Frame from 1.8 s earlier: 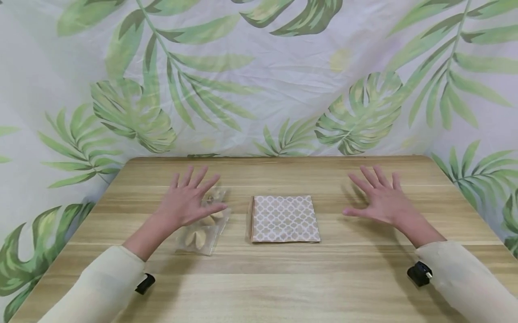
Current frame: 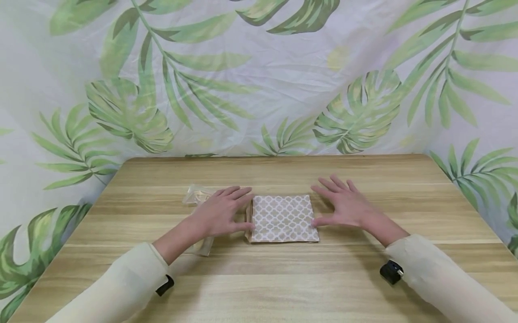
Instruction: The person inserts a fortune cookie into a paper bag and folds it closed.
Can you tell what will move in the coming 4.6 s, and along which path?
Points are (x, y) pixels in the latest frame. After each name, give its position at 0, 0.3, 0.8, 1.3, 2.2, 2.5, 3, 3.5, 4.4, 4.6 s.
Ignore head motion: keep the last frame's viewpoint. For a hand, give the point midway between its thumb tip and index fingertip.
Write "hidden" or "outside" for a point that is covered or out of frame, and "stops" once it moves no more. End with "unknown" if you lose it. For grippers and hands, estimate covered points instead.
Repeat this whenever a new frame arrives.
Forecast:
right hand: (302, 203) (294, 208) (285, 212) (284, 214) (283, 216) (282, 216) (281, 216) stops

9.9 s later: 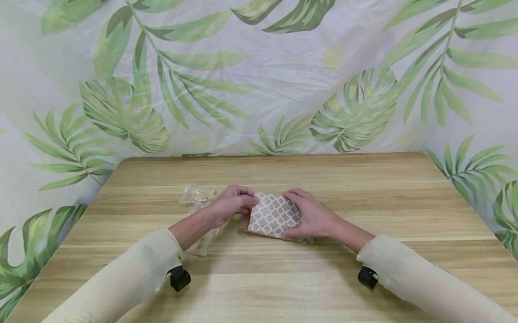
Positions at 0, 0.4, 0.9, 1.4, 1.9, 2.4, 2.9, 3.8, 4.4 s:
left hand: (249, 200) (249, 199) (243, 195) (232, 193) (221, 191) (208, 187) (194, 188) (192, 188) (198, 191)

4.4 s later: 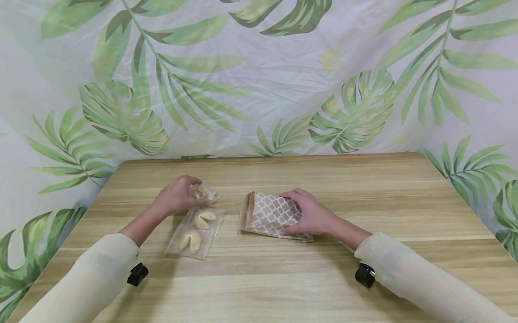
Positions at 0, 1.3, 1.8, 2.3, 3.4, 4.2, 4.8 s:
wrapped fortune cookie: (202, 193) (202, 187) (208, 188) (212, 193) (225, 202) (231, 206) (235, 210)
left hand: (197, 192) (198, 186) (202, 189) (204, 193) (218, 203) (223, 207) (226, 210)

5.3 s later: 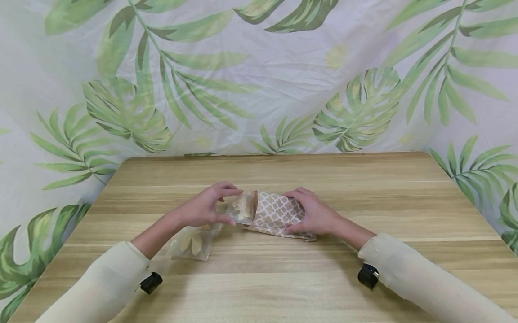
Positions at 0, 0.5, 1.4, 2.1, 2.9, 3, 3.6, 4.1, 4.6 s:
wrapped fortune cookie: (241, 209) (241, 209) (241, 208) (243, 207) (246, 210) (247, 210) (252, 210) stops
left hand: (230, 205) (230, 203) (230, 204) (234, 206) (238, 209) (240, 210) (244, 212) (245, 212) (237, 209)

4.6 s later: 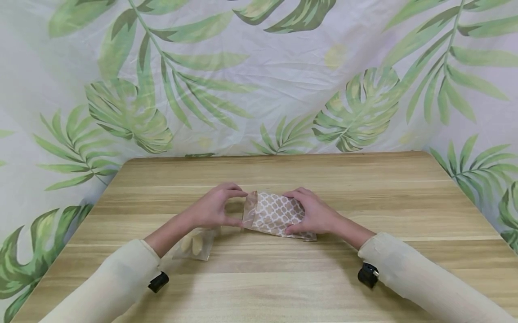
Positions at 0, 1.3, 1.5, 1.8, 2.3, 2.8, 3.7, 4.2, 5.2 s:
wrapped fortune cookie: hidden hidden hidden hidden hidden (208, 223) (207, 217) (212, 210) (214, 208)
left hand: (237, 209) (245, 209) (245, 209) (245, 209) (233, 208) (220, 208) (202, 210) (206, 202) (206, 208)

